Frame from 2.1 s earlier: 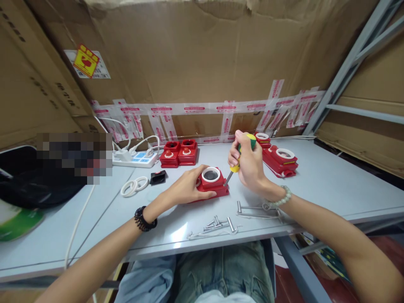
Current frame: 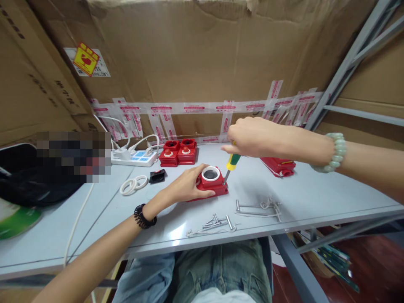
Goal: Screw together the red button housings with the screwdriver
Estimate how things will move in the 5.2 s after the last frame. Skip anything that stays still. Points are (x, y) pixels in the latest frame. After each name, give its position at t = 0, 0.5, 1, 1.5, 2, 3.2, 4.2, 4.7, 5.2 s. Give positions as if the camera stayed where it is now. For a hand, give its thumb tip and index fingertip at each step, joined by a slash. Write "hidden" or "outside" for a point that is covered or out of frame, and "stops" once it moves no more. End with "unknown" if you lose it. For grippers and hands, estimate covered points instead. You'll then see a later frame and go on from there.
green and yellow screwdriver: (233, 160) (231, 159) (230, 157) (230, 157) (232, 157) (227, 151) (231, 151) (232, 151) (238, 142)
left hand: (216, 194)/(212, 171) (215, 193)/(212, 170) (215, 193)/(213, 170) (216, 193)/(213, 170) (216, 193)/(213, 170) (235, 161)/(233, 156) (235, 167)/(232, 158) (228, 179)/(228, 168) (226, 178)/(222, 177)
right hand: (221, 152)/(243, 146) (222, 155)/(226, 148) (228, 163)/(220, 152) (220, 160)/(215, 147) (223, 153)/(215, 141) (229, 151)/(220, 138) (232, 158)/(225, 138) (228, 156)/(227, 139) (230, 141)/(233, 126)

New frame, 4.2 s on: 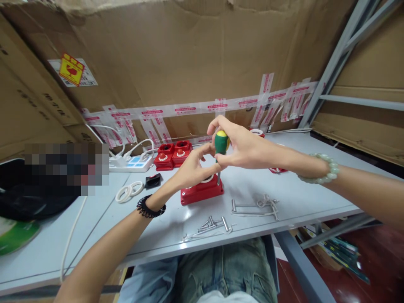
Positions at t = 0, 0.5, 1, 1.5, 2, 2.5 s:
green and yellow screwdriver: (220, 151) (221, 151) (224, 142) (224, 138) (222, 135) (218, 141)
left hand: (226, 167)/(223, 158) (221, 180)/(221, 168) (220, 179)/(215, 178) (198, 224)/(204, 224) (196, 199)/(199, 187) (194, 192)/(197, 182)
right hand: (220, 158)/(212, 139) (217, 157)/(214, 139) (216, 141)/(218, 125) (213, 138)/(220, 123) (214, 134)/(218, 122) (212, 139)/(217, 129)

